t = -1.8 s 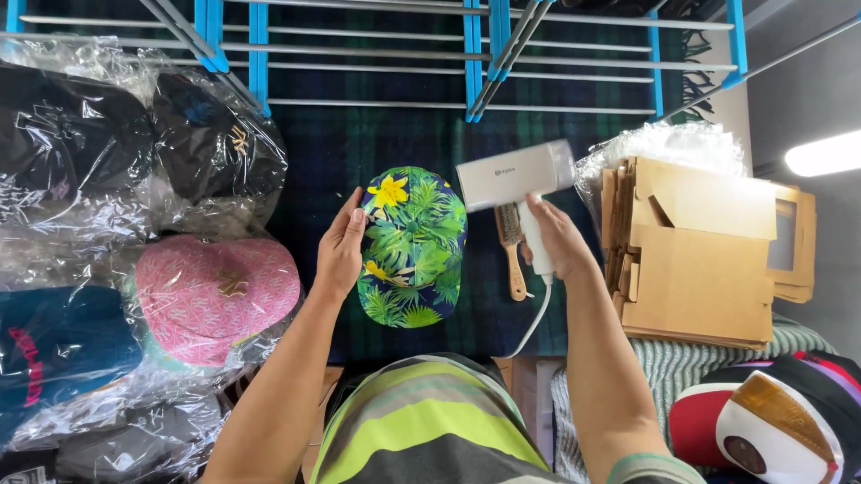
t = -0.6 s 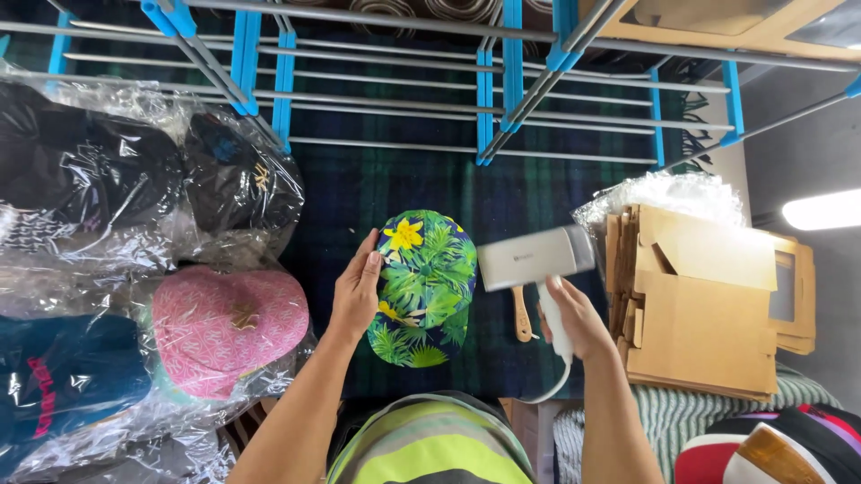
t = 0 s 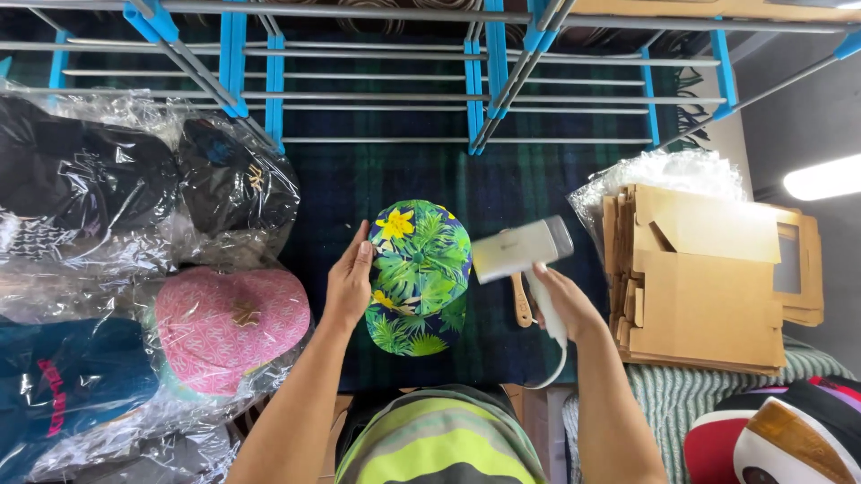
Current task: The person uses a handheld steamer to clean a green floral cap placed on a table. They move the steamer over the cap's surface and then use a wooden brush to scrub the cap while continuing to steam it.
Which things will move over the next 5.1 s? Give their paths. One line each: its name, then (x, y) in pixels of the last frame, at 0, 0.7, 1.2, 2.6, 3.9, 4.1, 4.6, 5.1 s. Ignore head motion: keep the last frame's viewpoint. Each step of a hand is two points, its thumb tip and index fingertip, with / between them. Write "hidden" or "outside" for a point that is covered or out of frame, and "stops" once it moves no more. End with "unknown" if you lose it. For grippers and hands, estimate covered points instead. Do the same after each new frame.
white handheld steamer: (522, 253) (362, 196) (469, 202) (383, 209) (350, 170) (351, 166) (314, 259) (354, 228)
left hand: (366, 246)/(369, 225) (371, 240)/(356, 216) (433, 231)/(424, 207) (360, 246)/(339, 218) (339, 205)/(327, 209) (339, 198)/(328, 201) (328, 282)/(324, 288) (340, 271)/(329, 285)
right hand: (535, 266)/(527, 278) (412, 280)/(413, 261) (439, 281)/(445, 269) (441, 281)/(446, 266) (441, 250)/(456, 215) (440, 250)/(457, 215) (437, 231)/(452, 205) (428, 216)/(438, 199)

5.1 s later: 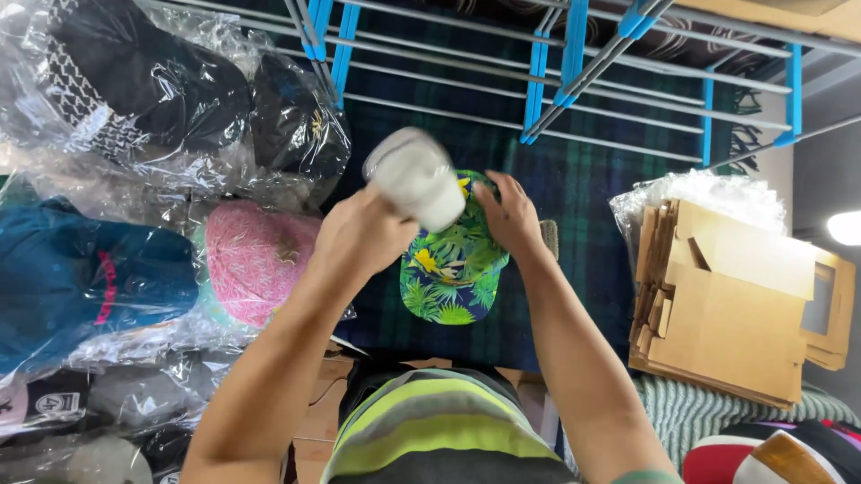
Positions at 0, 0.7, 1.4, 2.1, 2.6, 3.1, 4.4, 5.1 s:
white handheld steamer: (413, 180) (381, 177) (328, 212) (389, 168) (534, 149) (468, 95) (490, 82) (510, 135)
wooden brush: (549, 242) (549, 242) (545, 261) (510, 179) (552, 238) (509, 186) (508, 205) (545, 203)
left hand: (392, 219)/(379, 231) (379, 227)/(359, 225) (348, 242)/(342, 217) (388, 200)/(356, 183) (496, 168)/(485, 156) (448, 112)/(430, 106) (473, 106)/(447, 96) (478, 157)/(463, 147)
right hand: (476, 189)/(487, 175) (488, 181)/(483, 174) (534, 297)/(551, 292) (526, 212)/(527, 192) (565, 272)/(567, 260) (528, 227)/(527, 206) (535, 244)/(531, 223) (565, 239)/(562, 223)

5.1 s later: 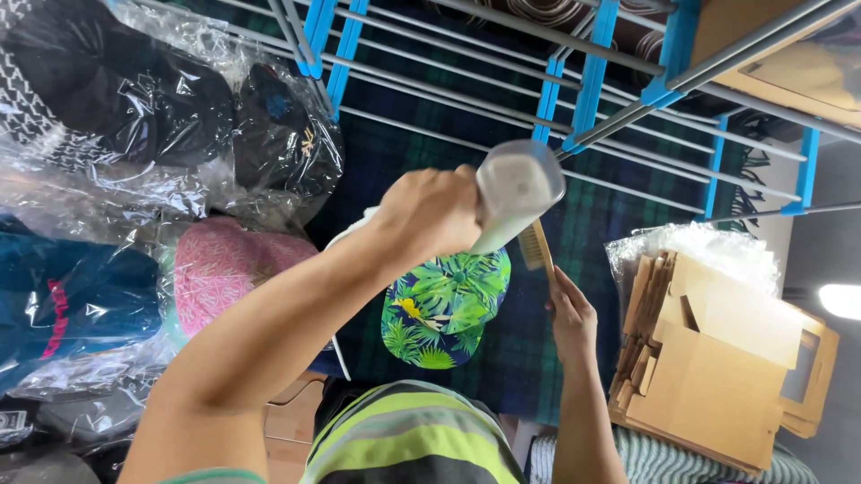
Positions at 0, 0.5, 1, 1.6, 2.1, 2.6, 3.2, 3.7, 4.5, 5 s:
white handheld steamer: (511, 195) (407, 165) (352, 193) (464, 225) (388, 179) (337, 213) (472, 166) (340, 254) (385, 246) (318, 293)
wooden brush: (540, 253) (543, 265) (475, 178) (542, 235) (513, 263) (463, 202) (548, 266) (531, 267) (527, 291) (398, 281)
left hand: (474, 215)/(459, 199) (389, 190)/(379, 186) (361, 228)/(327, 220) (420, 254)/(403, 227) (372, 204)/(360, 207) (342, 243)/(323, 242) (456, 193)/(433, 181) (335, 279)/(329, 280) (371, 282)/(357, 275) (333, 325)/(322, 339)
right hand: (556, 289)/(555, 271) (568, 308)/(568, 286) (500, 196)/(497, 182) (560, 268)/(563, 254) (554, 292)/(545, 270) (494, 207)/(490, 203) (578, 299)/(569, 285) (547, 305)/(547, 289) (545, 338)/(549, 317) (431, 290)/(423, 286)

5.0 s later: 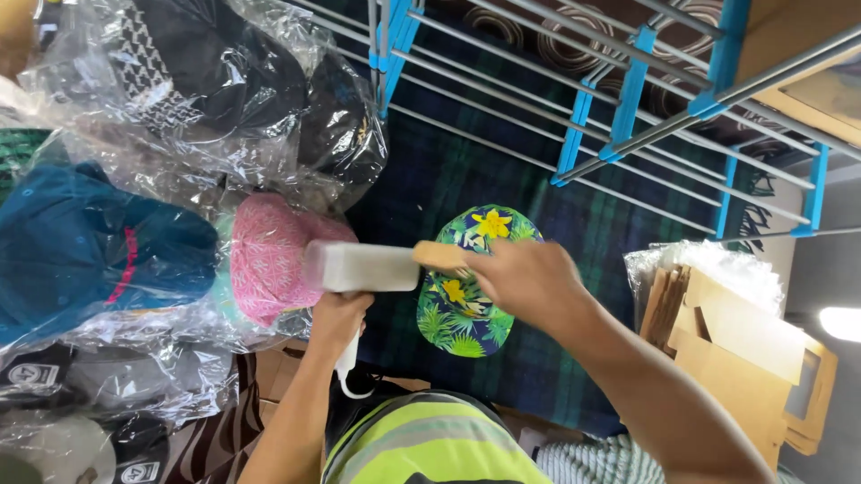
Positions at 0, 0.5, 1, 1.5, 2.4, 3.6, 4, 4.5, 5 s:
white handheld steamer: (361, 269) (432, 253) (395, 193) (360, 276) (465, 311) (472, 285) (566, 296) (590, 259) (591, 209)
wooden brush: (447, 257) (535, 172) (575, 245) (514, 193) (567, 324) (606, 308) stops
left hand: (372, 300)/(361, 313) (417, 281)/(405, 284) (396, 225)/(377, 221) (363, 309)/(352, 283) (445, 329)/(433, 323) (458, 316)/(461, 312) (547, 349)/(537, 317) (475, 211)/(474, 200) (477, 212)/(481, 206)
right hand: (479, 267)/(468, 264) (560, 197)/(552, 178) (582, 277)/(583, 265) (522, 199)/(516, 197) (561, 272)/(567, 281) (553, 235)/(560, 214) (532, 349)/(539, 325) (579, 298)/(598, 297) (595, 236)/(593, 237)

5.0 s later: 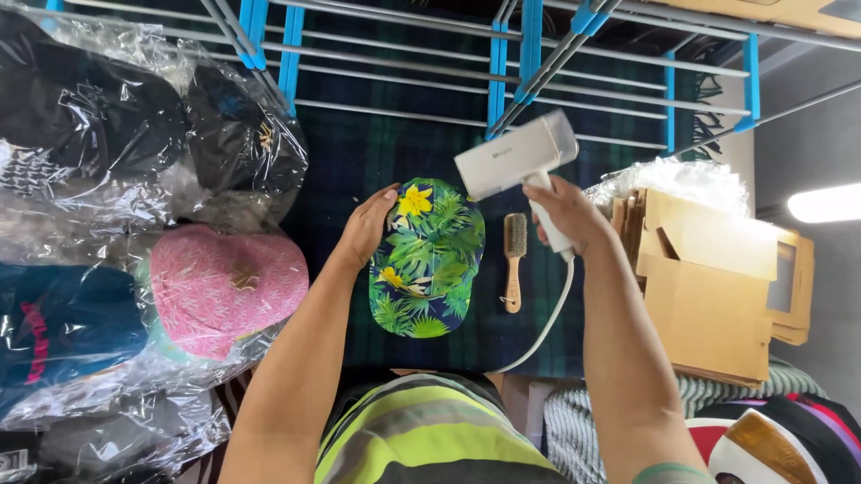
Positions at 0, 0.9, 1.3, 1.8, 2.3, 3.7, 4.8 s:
white handheld steamer: (518, 161) (487, 207) (515, 160) (542, 266) (510, 153) (341, 281) (292, 211)
wooden brush: (514, 259) (514, 259) (514, 259) (514, 259) (514, 259) (514, 259) (515, 240)
left hand: (396, 193)/(406, 185) (393, 193)/(402, 186) (396, 193)/(407, 187) (396, 194)/(409, 187) (397, 195)/(408, 186) (396, 341)/(386, 301) (307, 234)/(284, 238)
right hand: (526, 188)/(530, 189) (496, 258)/(518, 225) (528, 192)/(531, 185) (532, 299)/(531, 293) (526, 192)/(537, 174) (366, 342)/(380, 302) (512, 270)/(524, 266)

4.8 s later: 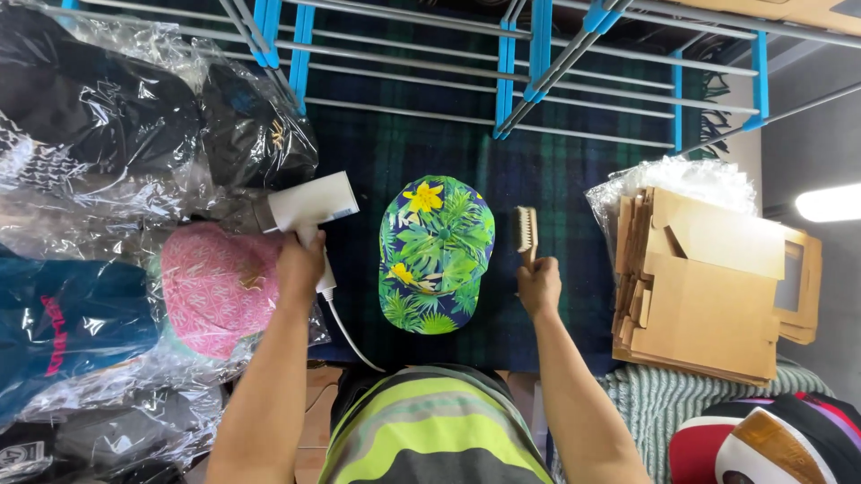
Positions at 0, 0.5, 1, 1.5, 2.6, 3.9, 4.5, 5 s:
wooden brush: (527, 239) (481, 195) (501, 214) (486, 187) (508, 225) (506, 224) (505, 219) (489, 214)
left hand: (322, 231)/(299, 235) (390, 285)/(396, 284) (418, 219)/(406, 195) (406, 201)/(409, 185) (407, 204)/(409, 188) (403, 204)/(403, 189) (404, 203)/(405, 189) (493, 258)/(471, 211)
right hand: (523, 270)/(535, 266) (505, 221)/(504, 221) (521, 228)/(513, 216) (509, 215)/(506, 197) (515, 255)/(521, 233) (513, 248)/(515, 238) (513, 251)/(514, 236) (488, 267)/(506, 248)

